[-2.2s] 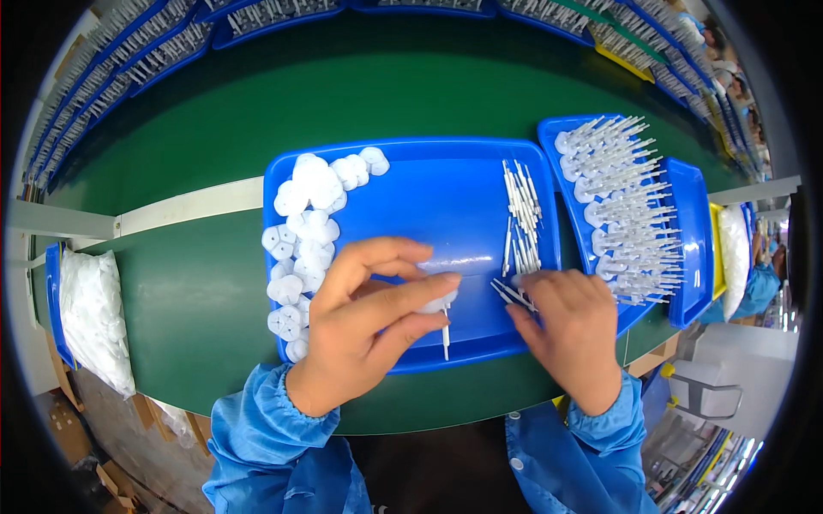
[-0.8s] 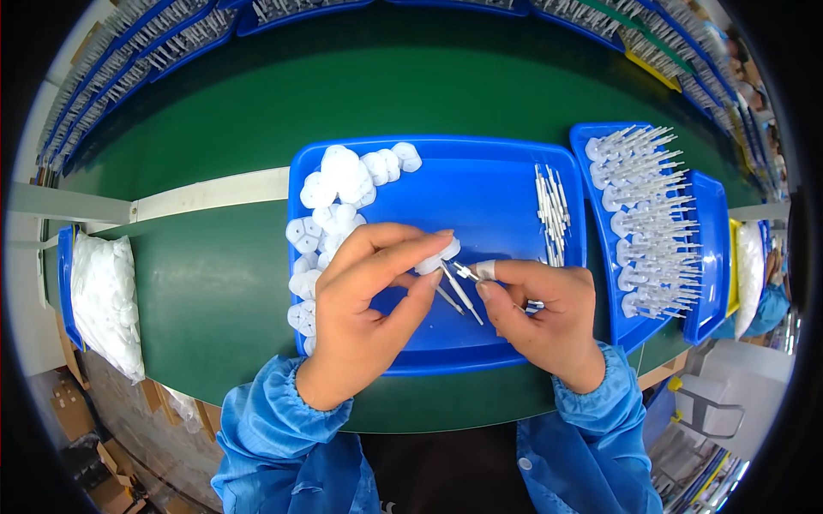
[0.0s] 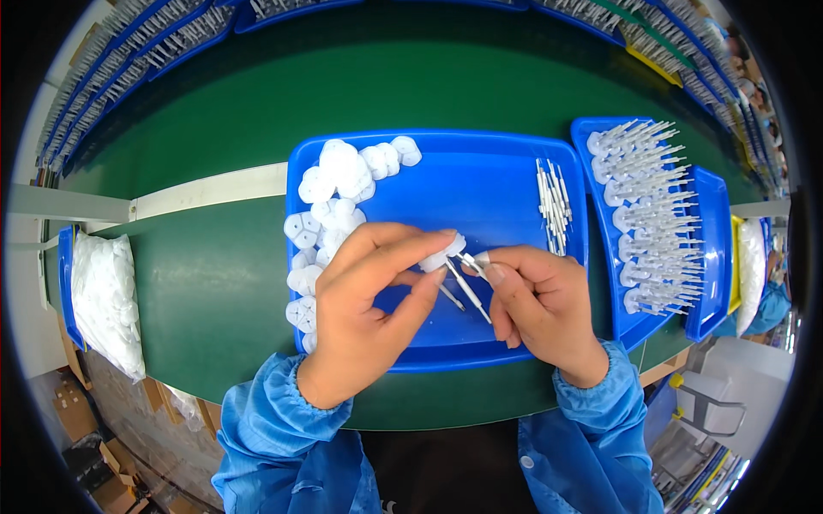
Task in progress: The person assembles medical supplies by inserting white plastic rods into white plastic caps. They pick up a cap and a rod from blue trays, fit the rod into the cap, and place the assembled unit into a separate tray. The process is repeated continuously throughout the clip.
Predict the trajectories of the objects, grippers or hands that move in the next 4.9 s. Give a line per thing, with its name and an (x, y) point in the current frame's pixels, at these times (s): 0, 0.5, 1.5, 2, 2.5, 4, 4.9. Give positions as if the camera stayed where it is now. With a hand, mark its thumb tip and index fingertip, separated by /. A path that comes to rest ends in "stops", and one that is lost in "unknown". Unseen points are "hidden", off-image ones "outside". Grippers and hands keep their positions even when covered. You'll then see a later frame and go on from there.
white plastic cap: (442, 251) (445, 260) (443, 271) (456, 272) (465, 284) (443, 264) (450, 264)
white plastic rod: (469, 292) (464, 303) (470, 310) hidden hidden (443, 317) (457, 308)
white plastic rod: (477, 266) (474, 268) (467, 269) hidden hidden (468, 311) (466, 311)
white plastic rod: hidden hidden hidden hidden (515, 296) (493, 274) (476, 276)
left hand: (424, 274)/(440, 236) (433, 274)/(452, 242) (429, 290)/(449, 252) (449, 302)/(454, 251) (454, 305)/(468, 268) (423, 291)/(459, 225) (425, 286)/(459, 245)
right hand: (483, 278)/(471, 274) (464, 281)/(482, 275) (460, 284)/(481, 285) (488, 282)/(493, 242) (477, 300)/(484, 264) (485, 285)/(499, 263) (464, 293)/(470, 281)

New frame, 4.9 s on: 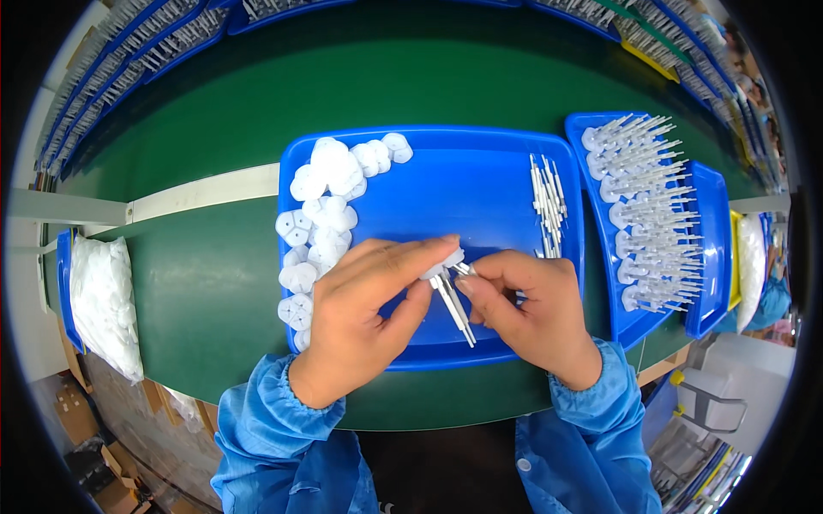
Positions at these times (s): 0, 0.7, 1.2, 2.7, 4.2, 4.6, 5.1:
white plastic cap: (442, 262) (446, 269) (457, 282) (462, 298) hidden hidden hidden
white plastic cap: hidden hidden hidden hidden hidden (302, 219) (434, 234)
white plastic rod: (450, 306) (467, 306) hidden hidden hidden hidden hidden
white plastic rod: hidden hidden hidden hidden hidden (511, 277) (489, 257)
left hand: (418, 284)/(451, 243) (434, 302)/(451, 248) (428, 300)/(460, 251) (444, 295)/(465, 273) (385, 334)/(398, 317) (294, 231)/(291, 198) (430, 253)/(442, 204)
right hand: (458, 292)/(464, 279) (460, 280)/(468, 270) (472, 288)/(473, 251) (481, 309)/(485, 295) (525, 284)/(528, 277) (531, 288)/(546, 285) (479, 263)/(488, 241)

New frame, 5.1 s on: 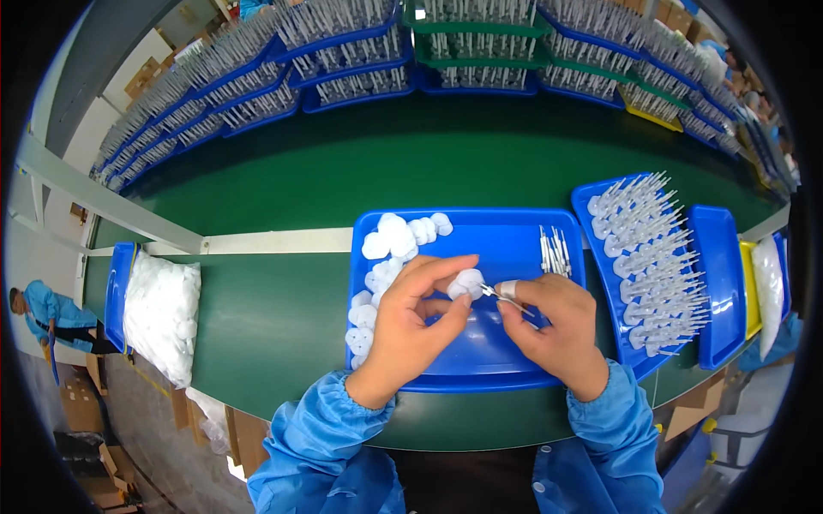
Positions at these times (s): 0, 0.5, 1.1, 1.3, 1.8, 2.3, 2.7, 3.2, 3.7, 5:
white plastic cap: (467, 284) (459, 281) (460, 288) (460, 286) (466, 286) (469, 296) (473, 297) (481, 316) (489, 323) (469, 292)
white plastic rod: (507, 301) (497, 308) (495, 304) (497, 298) (488, 299) (503, 302) (495, 296) (523, 319) hidden (486, 313)
white plastic rod: hidden hidden hidden hidden hidden hidden hidden hidden (537, 328) (496, 304)
left hand: (464, 298)/(473, 262) (456, 298)/(465, 259) (457, 301)/(470, 268) (457, 301)/(468, 266) (458, 302)/(469, 270) (460, 312)/(474, 279) (472, 320)/(476, 279) (482, 329)/(489, 295) (487, 340)/(494, 302) (459, 308)/(472, 274)
right hand: (500, 306)/(505, 288) (493, 315)/(495, 299) (499, 309)/(499, 297) (497, 308)/(500, 294) (488, 312)/(489, 301) (488, 305)/(497, 299) (488, 304)/(497, 299) (490, 325)/(496, 292) (512, 334)/(516, 316) (493, 319)/(497, 300)

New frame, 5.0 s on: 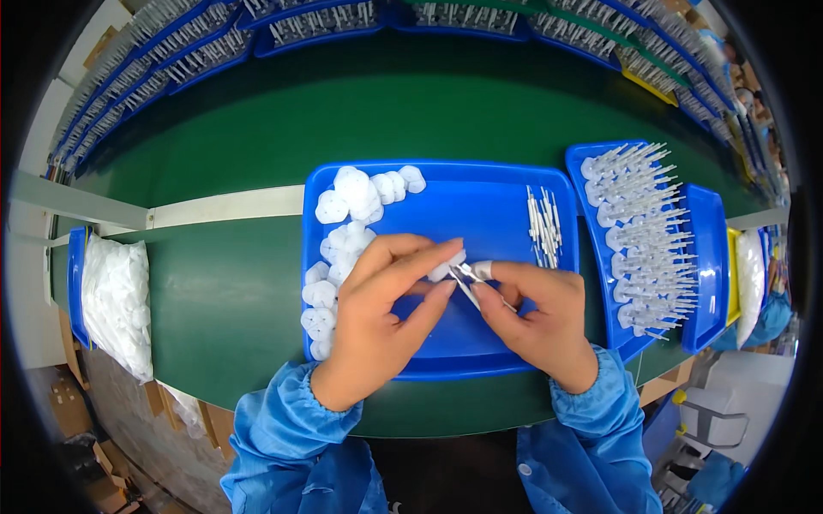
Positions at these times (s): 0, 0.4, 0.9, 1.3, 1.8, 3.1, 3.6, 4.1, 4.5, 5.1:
white plastic cap: (446, 265) (452, 275) (451, 280) (459, 283) (468, 292) (454, 284) (437, 262) (438, 261) (447, 268) (452, 281)
white plastic rod: (467, 290) (475, 317) (472, 306) hidden hidden (445, 322) (432, 313) (449, 306) (459, 311) (469, 317)
white plastic rod: (478, 279) (470, 278) (481, 284) hidden hidden (469, 329) (456, 313) (459, 297) (464, 306) (474, 313)
white plastic rod: hidden hidden hidden hidden hidden (523, 273) (483, 286) (484, 285) (488, 279) (472, 277)
left hand: (435, 284)/(451, 244) (439, 294)/(458, 256) (442, 295)/(457, 262) (457, 309)/(458, 258) (458, 315)/(476, 273) (447, 305)/(469, 258) (430, 290)/(441, 237) (422, 289)/(440, 245) (431, 291)/(454, 254) (429, 301)/(457, 260)
right hand: (475, 296)/(480, 275) (460, 296)/(467, 291) (461, 287)/(469, 281) (475, 286)/(482, 264) (479, 301)/(478, 274) (522, 302)/(517, 278) (478, 294)/(481, 276) (481, 295)/(480, 276) (472, 288)/(487, 272) (465, 288)/(477, 283)

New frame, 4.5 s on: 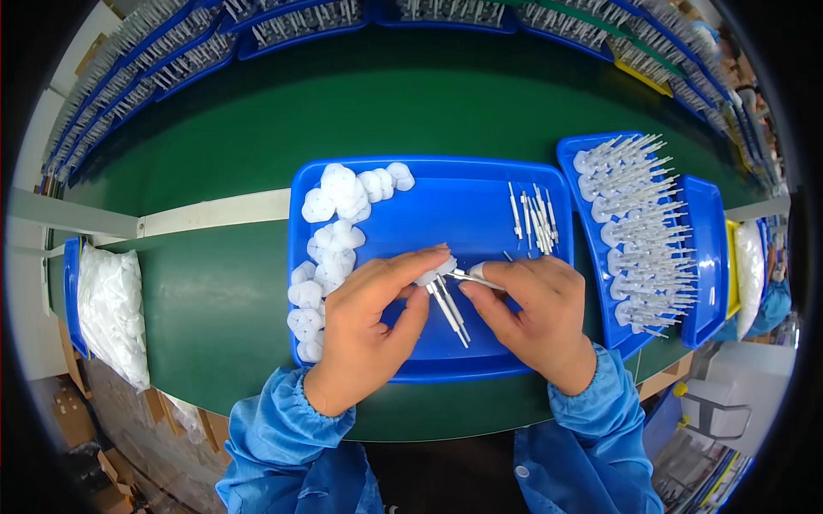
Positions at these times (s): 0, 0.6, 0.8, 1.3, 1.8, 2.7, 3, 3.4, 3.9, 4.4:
white plastic cap: (436, 270) (441, 283) (442, 285) (447, 284) (460, 298) (471, 303) (472, 330) (455, 325) (466, 338) (463, 327)
white plastic rod: (449, 314) (460, 319) (464, 322) hidden hidden hidden hidden (411, 333) stops
white plastic rod: (454, 308) (465, 315) (468, 322) hidden hidden hidden hidden (410, 320) (406, 319) (400, 320)
white plastic rod: (478, 280) (462, 278) (462, 279) (490, 281) hidden hidden hidden (418, 311) (411, 308) (408, 307)
left hand: (421, 293)/(442, 255) (419, 303)/(446, 261) (421, 307)/(446, 264) (449, 314)/(446, 261) (457, 317)/(464, 270) (437, 323)/(472, 253) (444, 343)/(482, 280) (444, 351)/(449, 302) (438, 365)/(447, 299) (445, 351)/(447, 305)
right hand: (463, 289)/(477, 273) (456, 289)/(467, 284) (454, 291)/(465, 285) (471, 298)/(484, 265) (475, 299)/(477, 268) (498, 320)/(498, 308) (513, 325)/(514, 312) (512, 322)/(521, 307) (465, 353)/(494, 326) (497, 343)/(517, 321)

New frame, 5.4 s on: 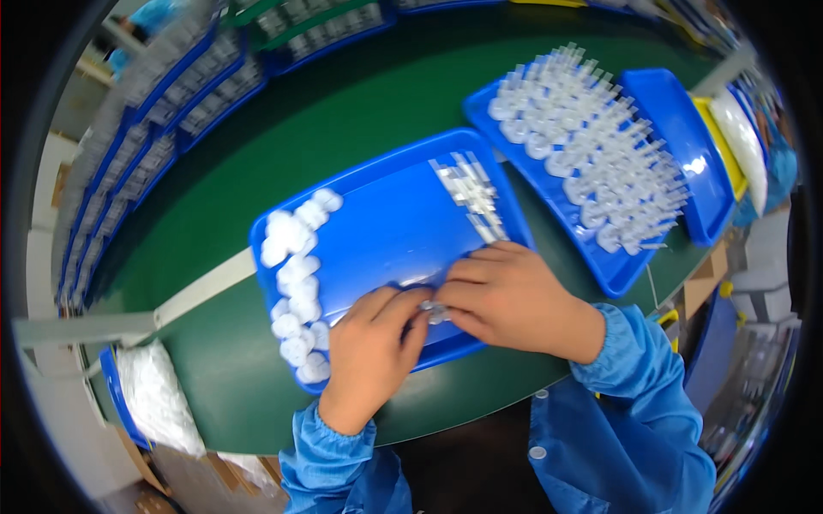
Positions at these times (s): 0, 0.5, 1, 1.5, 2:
white plastic cap: (435, 311) (610, 277) (641, 258) (651, 276) (651, 276)
left hand: (414, 319)/(422, 292) (406, 336)/(425, 316) (522, 308)/(545, 280) (562, 287)/(594, 277) (568, 295)/(590, 278)
right hand: (455, 311)/(450, 301) (583, 303)/(595, 289) (615, 264)/(620, 264) (642, 301)/(655, 272) (652, 210)/(645, 209)

